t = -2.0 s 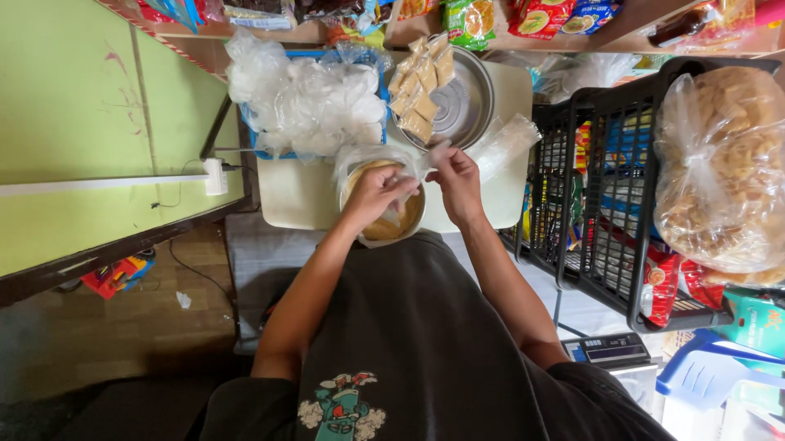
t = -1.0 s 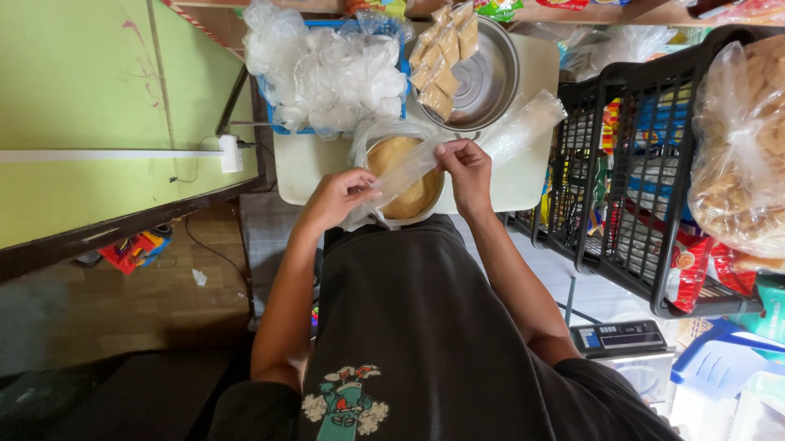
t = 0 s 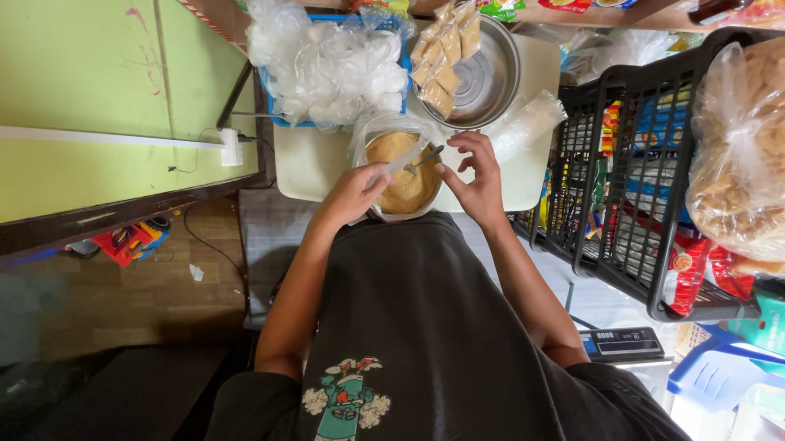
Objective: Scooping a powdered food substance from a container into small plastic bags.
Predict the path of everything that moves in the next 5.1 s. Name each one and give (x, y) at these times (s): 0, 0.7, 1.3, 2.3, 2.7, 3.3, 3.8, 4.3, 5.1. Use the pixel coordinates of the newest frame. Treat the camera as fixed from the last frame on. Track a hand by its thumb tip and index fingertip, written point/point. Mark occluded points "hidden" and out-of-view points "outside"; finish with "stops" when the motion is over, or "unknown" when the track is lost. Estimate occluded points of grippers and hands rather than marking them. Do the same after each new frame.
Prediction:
small clear plastic bag: (397, 164) (399, 178) (398, 176) (411, 172) (406, 171) (399, 174) (376, 171) (374, 172) (381, 169)
left hand: (387, 178)/(392, 174) (371, 195)/(374, 200) (359, 190)/(365, 191) (408, 185)/(404, 162) (408, 184)/(400, 157) (393, 184)/(389, 164) (377, 181)/(369, 161) stops
right hand: (437, 167)/(449, 145) (443, 159)/(448, 157) (447, 155)/(450, 155) (419, 190)/(425, 164) (409, 190)/(427, 177) (419, 185)/(428, 178) (441, 159)/(453, 147) (431, 161)/(434, 158) (443, 153)/(439, 155)

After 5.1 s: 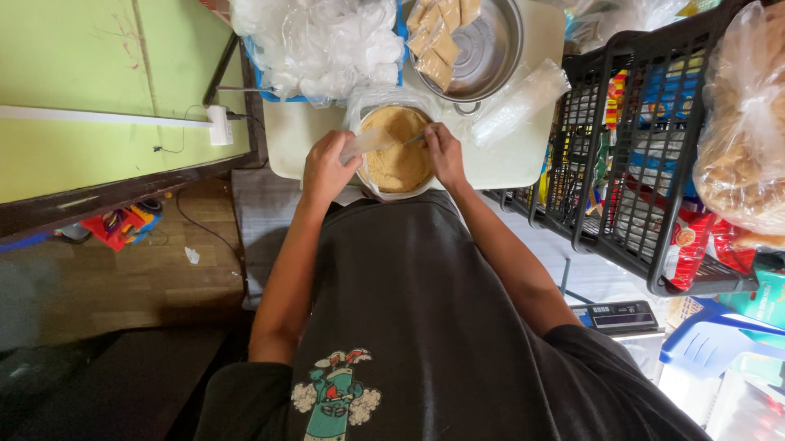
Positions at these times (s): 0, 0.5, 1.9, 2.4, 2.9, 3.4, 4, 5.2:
metal spoon: (416, 138) (441, 126) (410, 151) (432, 142) (420, 137) (381, 154) (429, 139) (439, 130)
right hand: (428, 129)/(424, 131) (480, 114)/(468, 119) (419, 144)/(418, 146) (472, 127)/(461, 132) (458, 121)/(447, 125) (402, 158)/(396, 150) (454, 128)/(449, 130) (484, 114)/(472, 120)

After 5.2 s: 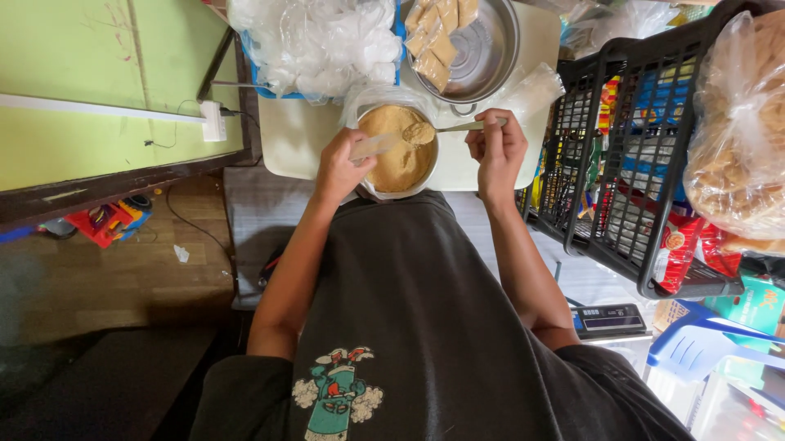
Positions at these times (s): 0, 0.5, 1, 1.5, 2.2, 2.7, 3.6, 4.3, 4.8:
metal spoon: (451, 129) (431, 130) (406, 143) (431, 127) (421, 141) (452, 129) (431, 131) (405, 142) (436, 135)
right hand: (492, 115)/(480, 121) (460, 114)/(449, 120) (432, 145)/(426, 141) (458, 119)/(448, 121) (441, 131)/(434, 134) (495, 111)/(483, 119) (471, 127)/(461, 130) (415, 137)/(410, 138) (468, 120)/(456, 126)

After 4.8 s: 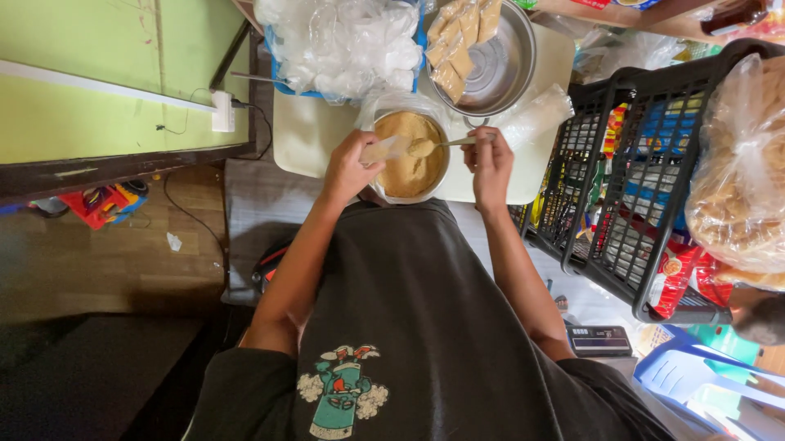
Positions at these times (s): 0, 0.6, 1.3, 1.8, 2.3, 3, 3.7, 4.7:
metal spoon: (449, 143) (439, 140) (450, 124) (421, 156) (465, 143) (419, 146) (449, 138) (439, 148)
right hand: (482, 131)/(470, 136) (466, 126)/(456, 131) (487, 124)/(477, 124) (432, 149)/(428, 152) (506, 128)/(492, 136) (437, 140)/(434, 139) (487, 125)/(474, 130) (472, 150)/(465, 148)

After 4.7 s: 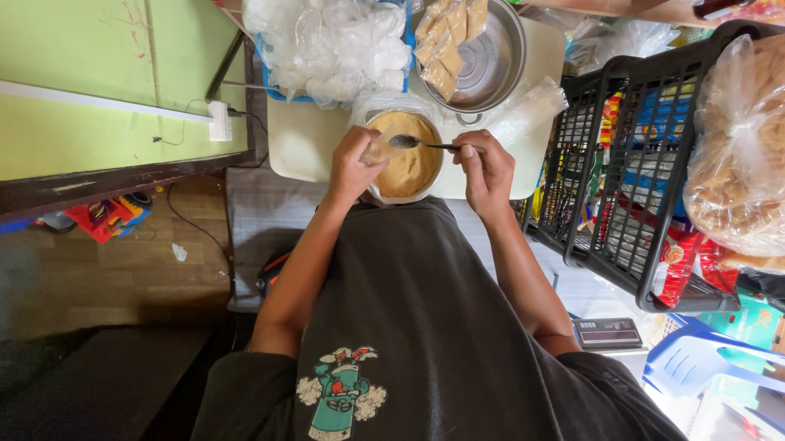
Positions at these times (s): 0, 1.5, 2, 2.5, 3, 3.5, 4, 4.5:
metal spoon: (432, 145) (468, 128) (404, 151) (466, 123) (425, 147) (436, 152) (477, 130) (451, 137)
right hand: (465, 145)/(458, 144) (505, 110)/(491, 116) (426, 147)/(421, 139) (506, 119)/(493, 121) (429, 143)/(427, 143) (448, 142)/(439, 147) (505, 116)/(490, 122) (471, 118)/(458, 123)

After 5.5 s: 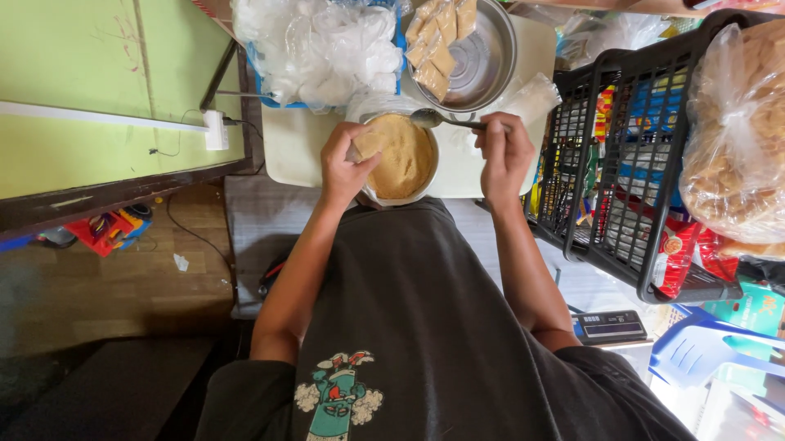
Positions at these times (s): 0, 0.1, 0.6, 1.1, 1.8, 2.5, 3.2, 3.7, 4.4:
small clear plastic bag: (368, 145) (367, 144) (377, 142) (388, 143) (424, 116) (386, 134) (390, 122) (418, 115) (412, 130)
metal spoon: (455, 121) (446, 124) (427, 160) (427, 160) (427, 160) (427, 160) (427, 160) hidden hidden
left hand: (377, 151)/(365, 131) (376, 149)/(363, 130) (389, 147)/(379, 128) (403, 151)/(383, 119) (417, 131)/(412, 123) (371, 104)/(374, 102) (395, 126)/(395, 120) (414, 141)/(413, 123) (403, 131)/(406, 122)
right hand: (485, 125)/(475, 125) (478, 122)/(468, 122) (429, 147)/(431, 131) (416, 147)/(422, 137) (464, 119)/(481, 81) (395, 162)/(388, 146) (403, 153)/(396, 151) (423, 139)/(414, 141) (424, 135)/(415, 128)

